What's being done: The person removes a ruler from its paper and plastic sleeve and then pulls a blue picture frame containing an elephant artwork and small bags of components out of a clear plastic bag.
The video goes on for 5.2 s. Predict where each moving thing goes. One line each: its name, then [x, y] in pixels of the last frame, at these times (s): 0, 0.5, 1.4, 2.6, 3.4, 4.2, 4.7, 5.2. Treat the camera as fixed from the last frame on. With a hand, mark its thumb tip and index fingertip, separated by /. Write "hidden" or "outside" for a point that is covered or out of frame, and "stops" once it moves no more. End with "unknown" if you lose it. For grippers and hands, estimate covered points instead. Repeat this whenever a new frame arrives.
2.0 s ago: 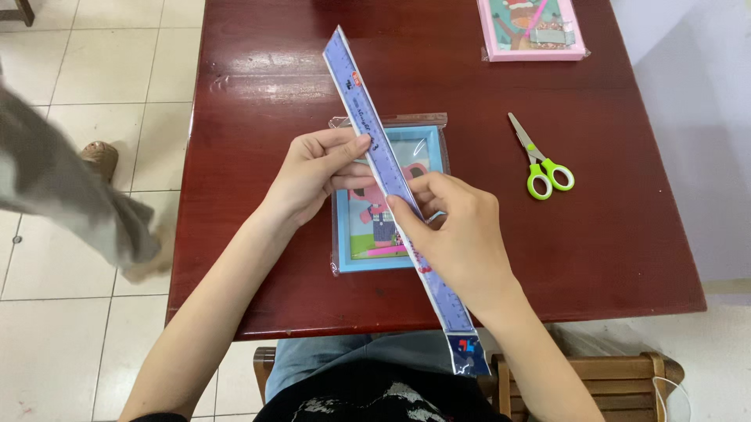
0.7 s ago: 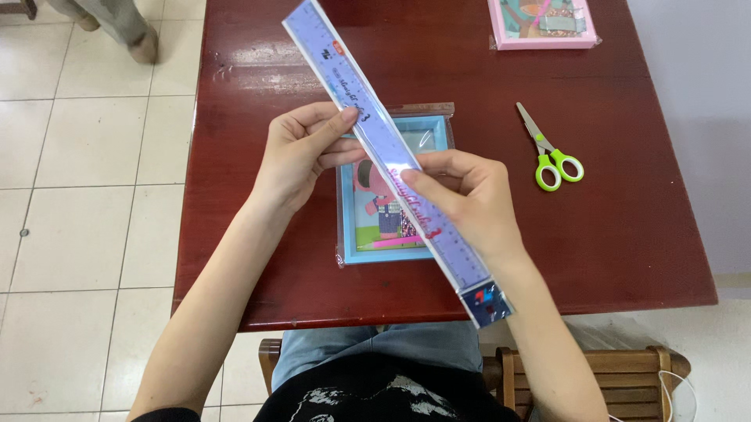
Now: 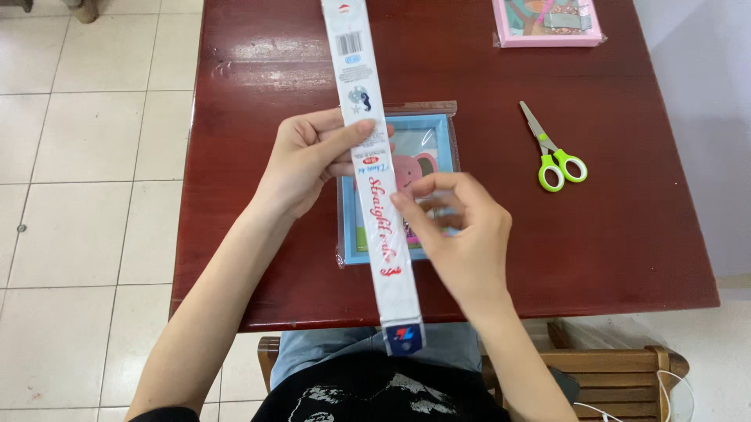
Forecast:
translucent purple ruler: [381, 145] [364, 130] [368, 188] hidden hidden hidden hidden hidden
white paper and plastic ruler sleeve: [373, 170] [370, 147] [358, 204] [353, 211] [314, 258] [296, 250] stops
left hand: [372, 123]/[378, 116] [370, 109]/[355, 83] [392, 156]/[405, 134] [389, 147]/[407, 128] [372, 181]/[396, 163] [361, 186]/[384, 167] [356, 196]/[382, 175] [358, 186]/[368, 230]
right hand: [395, 199]/[414, 187] [399, 209]/[388, 187] [445, 70]/[448, 50] [418, 114]/[432, 77] [417, 117]/[424, 146] [423, 138]/[423, 143] [412, 145]/[415, 136] [430, 139]/[433, 142]

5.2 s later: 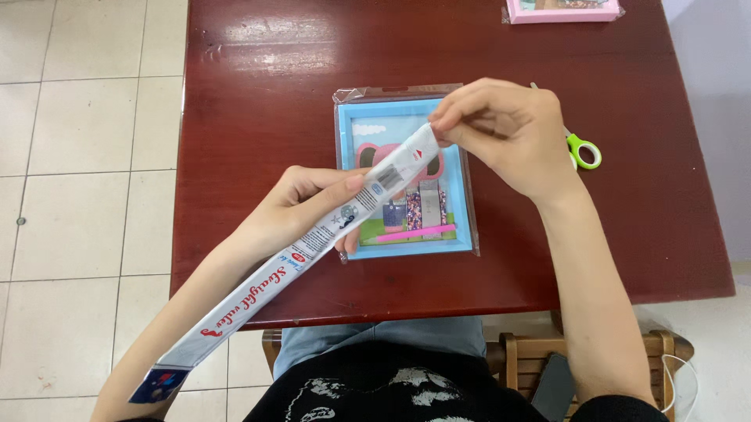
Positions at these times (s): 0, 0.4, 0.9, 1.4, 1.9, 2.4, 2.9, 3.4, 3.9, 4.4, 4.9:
translucent purple ruler: hidden hidden hidden [338, 203] [332, 144] [369, 143] [380, 142] [390, 147] [427, 147] [487, 177] [493, 171]
white paper and plastic ruler sleeve: [298, 254] [309, 256] [316, 253] [321, 208] [255, 148] [228, 147] [202, 150] [166, 163] [122, 168] [89, 185] [316, 207]
left hand: [360, 180]/[372, 227] [372, 201]/[409, 197] [379, 209]/[413, 184] [365, 224]/[380, 166] [324, 152]/[329, 120] [310, 143]/[314, 122] [290, 146]/[291, 123] [261, 152]/[258, 131] [219, 154]/[222, 135] [188, 154]/[162, 117] [394, 202]/[400, 159]
right hand: [437, 127]/[441, 130] [448, 147]/[435, 140] [447, 150]/[437, 149] [477, 141]/[467, 128] [489, 139]/[490, 124] [519, 145]/[519, 133] [533, 143]/[536, 132] [529, 137]/[528, 134] [571, 135]/[565, 132] [621, 169]/[613, 167] [535, 163]/[537, 144]

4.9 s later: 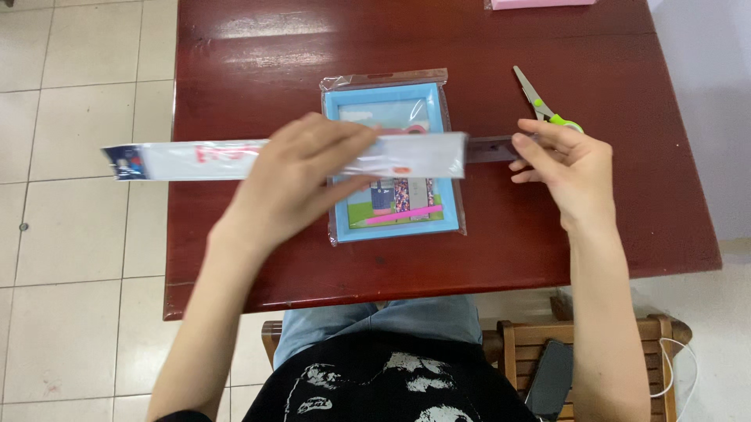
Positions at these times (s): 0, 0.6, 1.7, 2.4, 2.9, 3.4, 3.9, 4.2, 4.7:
translucent purple ruler: [475, 149] [401, 160] [401, 160] [384, 144] [374, 136] [376, 131] [369, 135] [377, 131] [413, 120]
white paper and plastic ruler sleeve: [285, 159] [346, 222] [533, 363] stops
left hand: [377, 178]/[380, 134] [455, 245]/[463, 208] [312, 187]/[303, 130] [278, 154]/[289, 171] [258, 146]/[266, 167] [264, 142]/[263, 120] [332, 134]/[355, 134] [302, 127]/[316, 137] [291, 133]/[285, 145]
right hand: [517, 140]/[519, 123] [534, 228]/[522, 198] [743, 333]/[740, 331] [382, 156]/[364, 147] [455, 136]/[461, 129] [499, 124]/[530, 87] [494, 136]/[498, 125] [502, 133]/[505, 121] [562, 102]/[547, 93]

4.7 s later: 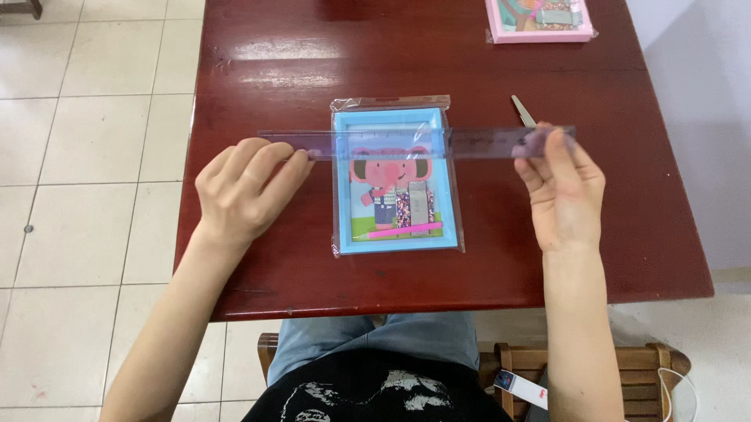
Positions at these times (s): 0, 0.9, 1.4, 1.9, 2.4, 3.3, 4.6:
translucent purple ruler: [417, 144] [467, 149] [474, 135] [477, 138] [489, 141] [478, 154] [478, 193]
left hand: [303, 152]/[297, 162] [331, 253]/[333, 131] [337, 256]/[328, 122] [348, 262]/[332, 123] [348, 261]/[333, 124] stops
right hand: [555, 133]/[542, 124] [373, 136]/[374, 122] [377, 129]/[369, 106] [379, 140]/[369, 124] [376, 136]/[370, 122] [373, 151]/[367, 134] [373, 218]/[364, 201]

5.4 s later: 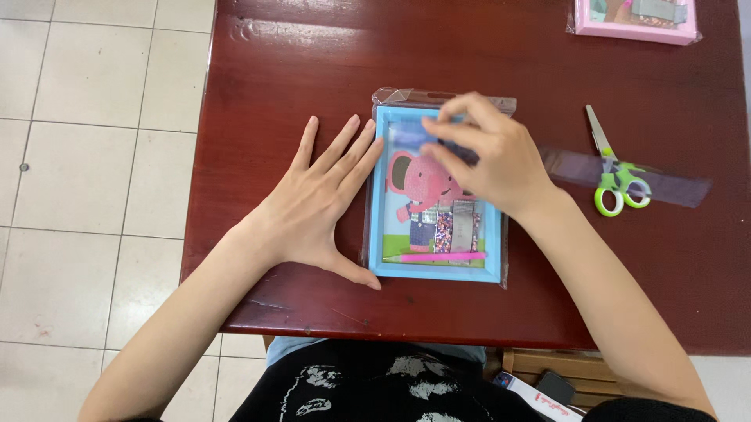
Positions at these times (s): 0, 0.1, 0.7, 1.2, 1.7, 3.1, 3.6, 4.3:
translucent purple ruler: [549, 163] [558, 179] [561, 181] [569, 158] [571, 228] [583, 174] [591, 195] [599, 184]
right hand: [425, 148]/[424, 127] [428, 172]/[426, 151] [432, 169]/[431, 151] [438, 135]/[439, 118] [432, 224]/[430, 207] [444, 179]/[441, 158] [448, 205]/[446, 184] [459, 185]/[457, 163]

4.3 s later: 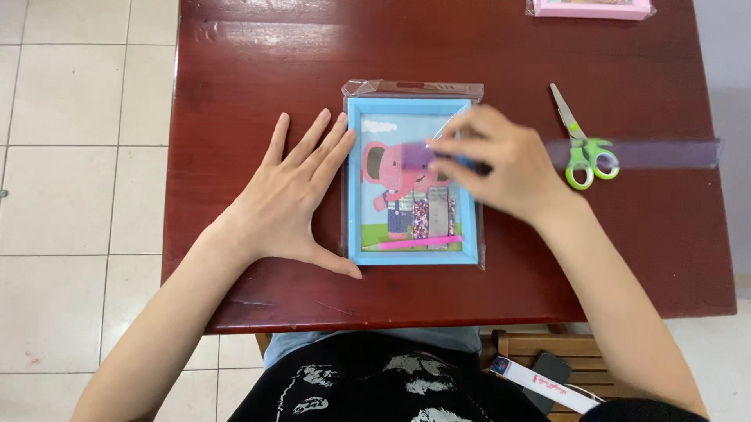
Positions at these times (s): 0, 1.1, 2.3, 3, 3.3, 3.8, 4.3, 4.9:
translucent purple ruler: [561, 155] [583, 176] [603, 122] [619, 177] [618, 156] [603, 255] [600, 272] [501, 131]
blue elephant picture frame in clear bag: [412, 181] [412, 181] [412, 181] [412, 181] [412, 181] [412, 181] [427, 195] [420, 151]
left hand: [359, 281]/[352, 129] [361, 283]/[354, 130] [361, 282]/[362, 135] [362, 282]/[363, 137] [361, 281]/[361, 136] [362, 281]/[363, 137] [349, 269]/[377, 131] [404, 273]/[422, 251]
right hand: [431, 169]/[426, 147] [449, 190]/[442, 171] [464, 117]/[462, 97] [485, 150]/[487, 134] [483, 140]/[484, 116] [480, 236]/[481, 212] [494, 264]/[504, 237] [383, 161]/[369, 133]

